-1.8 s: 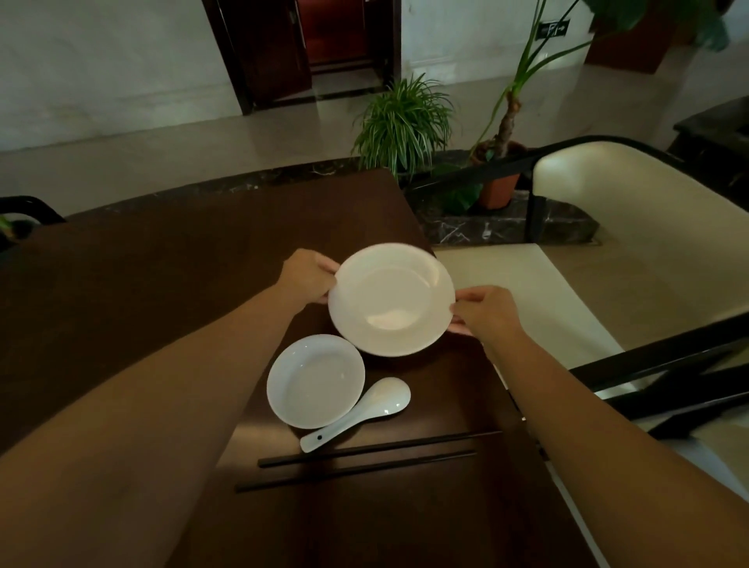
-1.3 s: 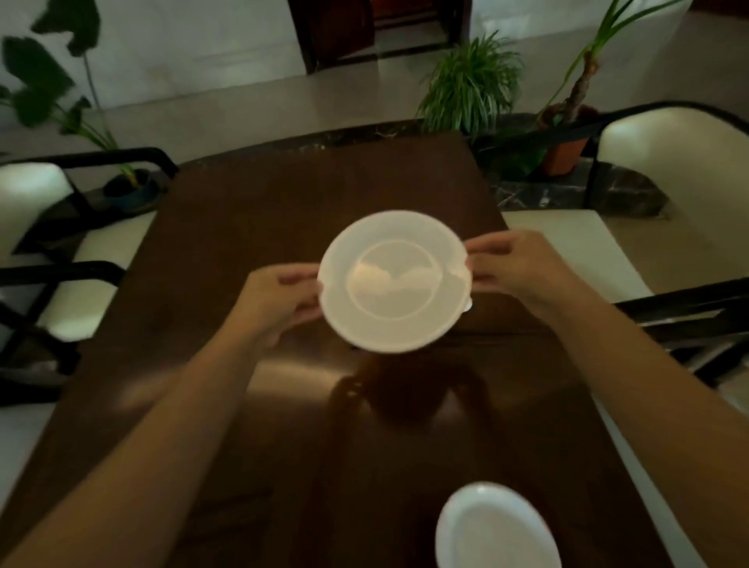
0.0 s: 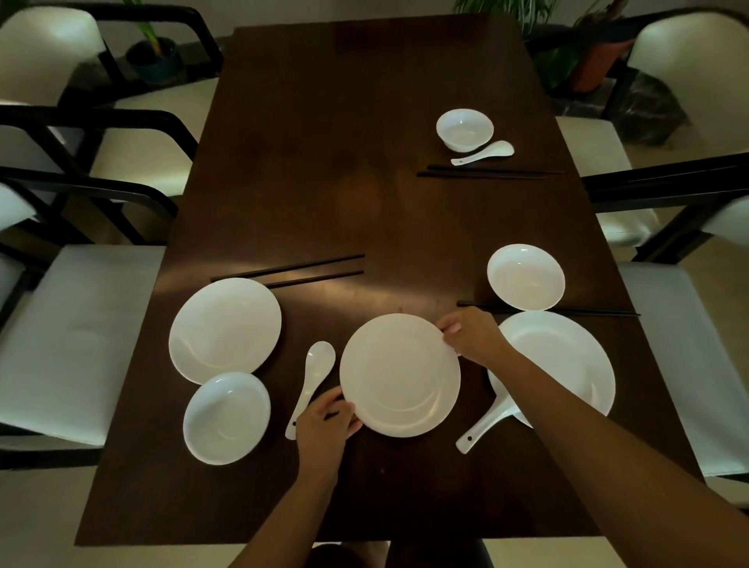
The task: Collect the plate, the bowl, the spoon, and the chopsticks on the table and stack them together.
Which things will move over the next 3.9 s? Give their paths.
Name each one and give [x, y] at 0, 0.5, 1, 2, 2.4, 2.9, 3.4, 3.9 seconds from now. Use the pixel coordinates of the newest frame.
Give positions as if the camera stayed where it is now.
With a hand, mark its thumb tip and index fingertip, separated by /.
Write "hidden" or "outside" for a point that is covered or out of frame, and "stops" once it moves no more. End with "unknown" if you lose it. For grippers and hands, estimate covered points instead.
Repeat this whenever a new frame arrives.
white plate: [400, 375] [398, 376] [380, 394] [380, 394] [380, 394] hidden hidden hidden
white plate: [226, 329] [226, 329] [226, 329] [370, 318] [384, 371] stops
white ceramic spoon: [491, 419] [491, 419] [491, 419] [491, 419] [491, 419] [491, 419] [491, 419] [534, 419]
left hand: [350, 399]/[349, 385] [351, 402]/[351, 393] [338, 407]/[343, 398] [317, 391]/[336, 395] [340, 406]/[341, 401] [340, 405]/[343, 399] [339, 408]/[333, 398] [338, 406]/[337, 397]
right hand: [448, 324]/[436, 332] [435, 314]/[434, 324] [290, 310]/[290, 306] [423, 312]/[418, 304] [435, 358]/[431, 351] [437, 356]/[445, 346] [480, 429]/[496, 398] [501, 434]/[514, 412]

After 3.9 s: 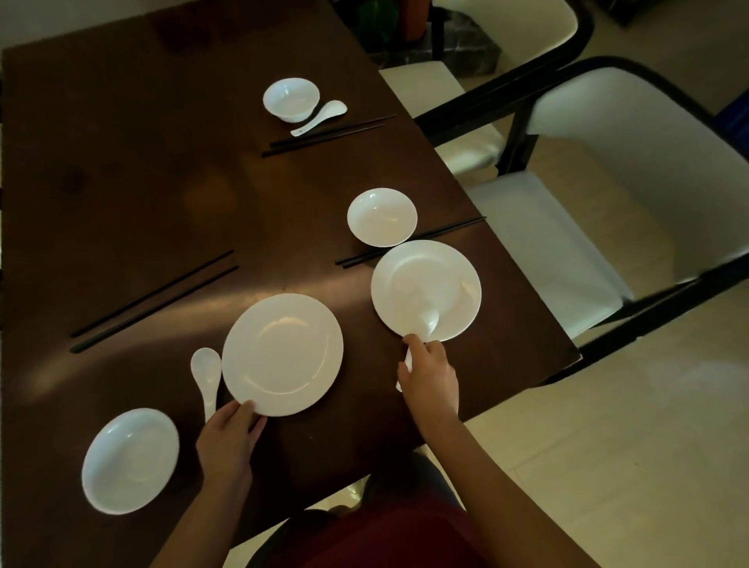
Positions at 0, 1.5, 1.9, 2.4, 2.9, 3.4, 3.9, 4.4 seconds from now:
white plate: [426, 290] [420, 293] [421, 305] [287, 344] [281, 354] [300, 366] stops
small white bowl: [130, 460] [130, 460] [130, 460] [130, 460] [130, 460] [130, 460] [130, 460] [142, 443]
white ceramic spoon: [421, 334] [485, 343] stops
left hand: [250, 401]/[249, 393] [247, 405]/[249, 399] [248, 401]/[242, 390] [236, 390]/[242, 385] [245, 400]/[243, 382] [253, 419]/[251, 403] [152, 531]/[115, 480] [154, 504]/[146, 482]
right hand: [403, 359]/[408, 336] [463, 282]/[463, 268] [467, 297]/[462, 283] [333, 326]/[329, 312] [324, 326]/[326, 314] [341, 346]/[348, 324] [193, 436]/[168, 409] [180, 441]/[169, 425]

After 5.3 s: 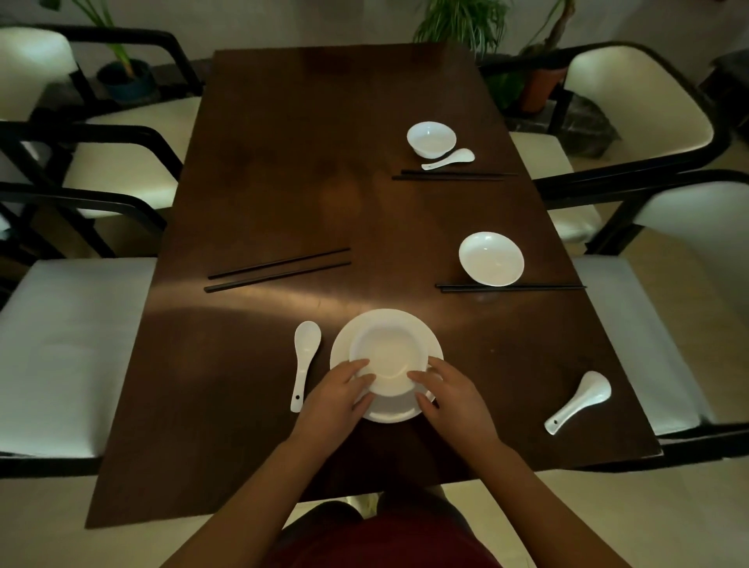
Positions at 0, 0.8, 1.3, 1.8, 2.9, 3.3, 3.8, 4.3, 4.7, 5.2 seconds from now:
small white bowl: [491, 259] [491, 259] [491, 259] [458, 256] [397, 360] stops
small white bowl: [431, 139] [431, 139] [431, 139] [431, 139] [431, 139] [431, 139] [431, 139] [429, 133] [427, 124] [395, 307]
left hand: [368, 393]/[372, 372] [434, 249]/[438, 249] [453, 258]/[457, 253] [408, 264]/[416, 255] [377, 267]/[369, 239] [422, 165]/[415, 147] [413, 131]/[402, 122] [401, 138]/[402, 137] [395, 121]/[394, 117] [356, 311]/[361, 302]
right hand: [417, 395]/[411, 372] [525, 268]/[531, 263] [525, 271]/[519, 263] [483, 272]/[485, 258] [468, 254]/[467, 233] [482, 172]/[484, 156] [457, 126]/[459, 120] [453, 129]/[449, 126] [454, 126]/[454, 117] [433, 306]/[425, 293]

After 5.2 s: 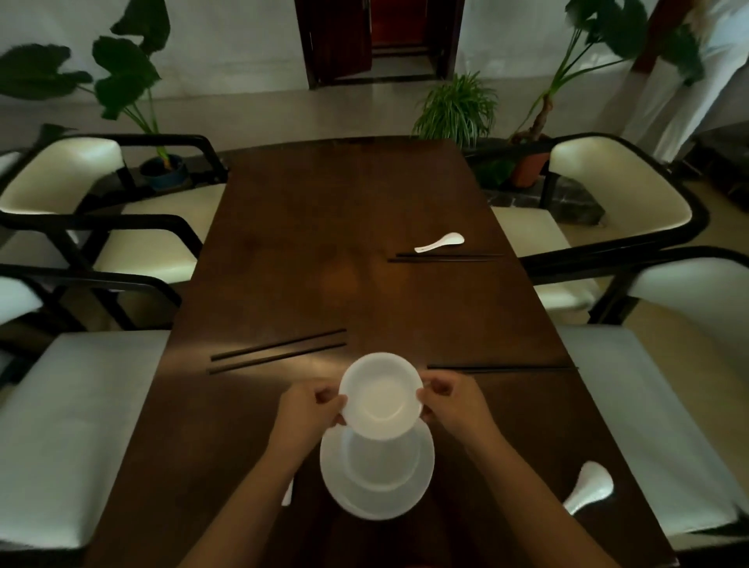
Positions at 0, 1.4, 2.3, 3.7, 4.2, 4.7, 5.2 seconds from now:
small white bowl: [380, 396] [378, 446] stops
white ceramic spoon: [288, 493] [288, 493] [335, 390] [435, 401] [461, 276] [422, 217] [408, 224]
white ceramic spoon: [588, 487] [581, 487] [420, 389] [425, 382] [438, 299] [409, 248] [400, 254]
white ceramic spoon: [442, 242] [442, 242] [442, 242] [442, 242] [442, 242] [442, 242] [437, 225]
left hand: [343, 400]/[349, 390] [297, 484]/[277, 451] [306, 407]/[322, 400] [381, 386]/[384, 375] [387, 312]/[391, 310] [371, 280]/[375, 277] [366, 284]/[369, 281]
right hand: [418, 394]/[410, 380] [546, 497]/[586, 479] [413, 406]/[422, 382] [448, 362]/[437, 352] [451, 285]/[445, 288] [461, 243]/[458, 225] [449, 222]/[444, 217]

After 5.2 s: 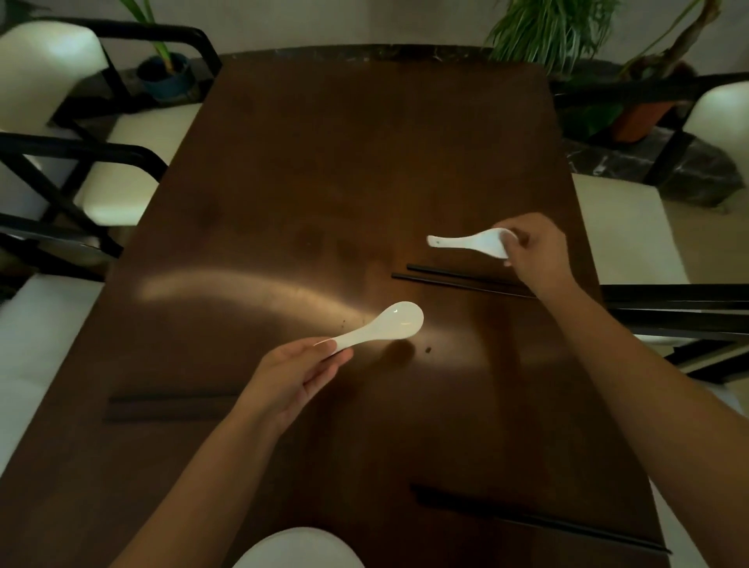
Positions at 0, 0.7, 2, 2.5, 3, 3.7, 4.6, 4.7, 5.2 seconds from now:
white ceramic spoon: [476, 242] [340, 467] outside outside outside stops
pair of black chopsticks: [172, 406] [172, 406] [172, 406] [172, 406] [172, 406] [202, 408] [228, 409] [220, 399] [288, 520]
pair of black chopsticks: [532, 519] [532, 519] [532, 519] [532, 519] [532, 519] [521, 533] [520, 541] [520, 542] outside
left hand: [331, 345]/[337, 340] [249, 477]/[273, 461] outside outside outside [213, 421]/[221, 385] [210, 413]/[224, 393] [214, 402]/[221, 391] [300, 451]/[320, 452]
right hand: [499, 239]/[492, 228] [391, 444]/[407, 458] outside outside outside [502, 536]/[490, 508] [494, 535]/[479, 510] [493, 535]/[479, 509] outside/[307, 552]

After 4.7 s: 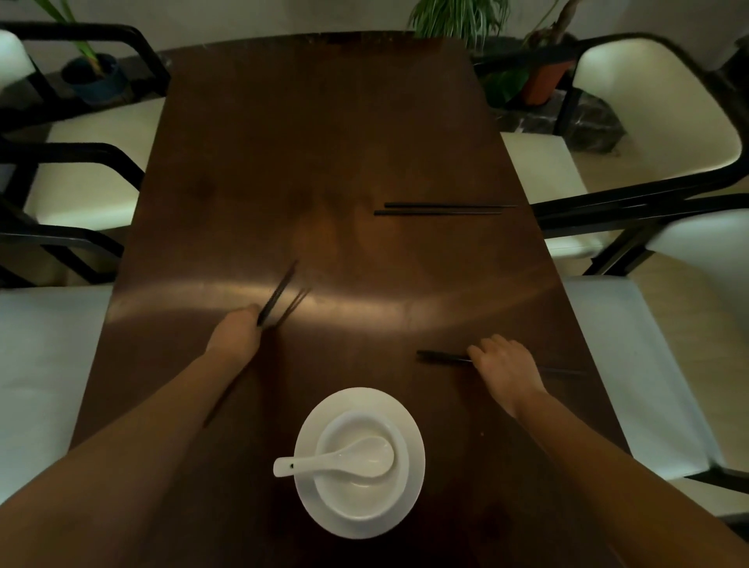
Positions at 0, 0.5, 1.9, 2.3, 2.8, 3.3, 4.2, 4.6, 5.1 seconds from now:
pair of black chopsticks: [258, 323] [353, 343] [371, 270] [373, 277] [363, 303] [350, 319] [394, 366] [397, 246] [343, 197]
pair of black chopsticks: [501, 363] [400, 328] [375, 270] [376, 277] [368, 302] [355, 319] [397, 365] [401, 246] [346, 198]
pair of black chopsticks: [446, 208] [446, 208] [443, 206] [449, 230] [449, 274] [437, 277] [402, 338] [411, 228] [358, 175]
left hand: [255, 324]/[256, 318] [351, 302]/[365, 299] [355, 254]/[365, 249] [357, 260]/[367, 256] [350, 282]/[362, 277] [336, 296]/[346, 292] [401, 321]/[428, 330] [308, 304]/[384, 310] [297, 302]/[339, 273]
right hand: [483, 363]/[470, 353] [393, 315]/[387, 303] [454, 215]/[452, 189] [456, 234]/[453, 232] [456, 286]/[436, 250] [439, 279]/[426, 275] [356, 266]/[356, 280] [410, 107]/[402, 156] [289, 73]/[288, 117]

